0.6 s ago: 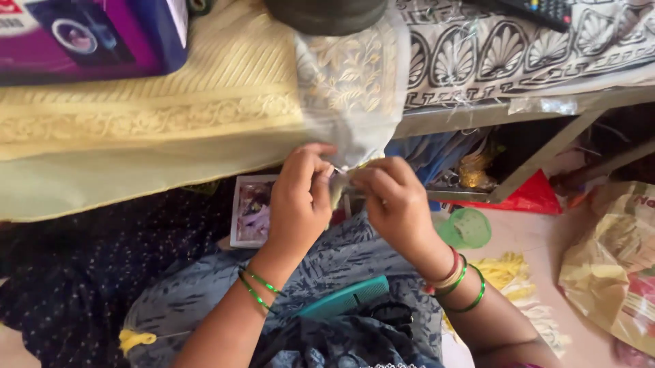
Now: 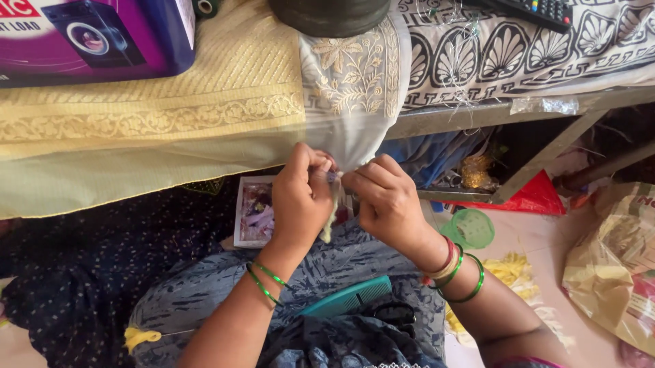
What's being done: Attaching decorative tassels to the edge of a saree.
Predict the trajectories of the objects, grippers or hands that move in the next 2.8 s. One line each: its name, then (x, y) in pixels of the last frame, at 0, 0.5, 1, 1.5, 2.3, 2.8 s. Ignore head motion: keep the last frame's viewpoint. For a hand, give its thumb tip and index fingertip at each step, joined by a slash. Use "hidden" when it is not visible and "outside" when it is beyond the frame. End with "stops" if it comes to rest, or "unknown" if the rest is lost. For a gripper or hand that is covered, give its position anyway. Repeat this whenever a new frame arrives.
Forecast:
black-handled scissors: (385, 315) (385, 315) (411, 311) (424, 309) (404, 217) (428, 214)
grey-beige thread tassel: (332, 206) (339, 183) (333, 184) (332, 155) (330, 164) (318, 179)
left hand: (326, 160)/(322, 162) (335, 186)/(331, 188) (336, 177)/(334, 176) (324, 159)/(323, 160) (320, 171)/(320, 169) (326, 150)/(324, 143)
right hand: (369, 191)/(345, 178) (359, 186)/(356, 181) (372, 269)/(370, 265) (460, 327)/(444, 310) (422, 263)/(431, 253) (449, 256)/(456, 230)

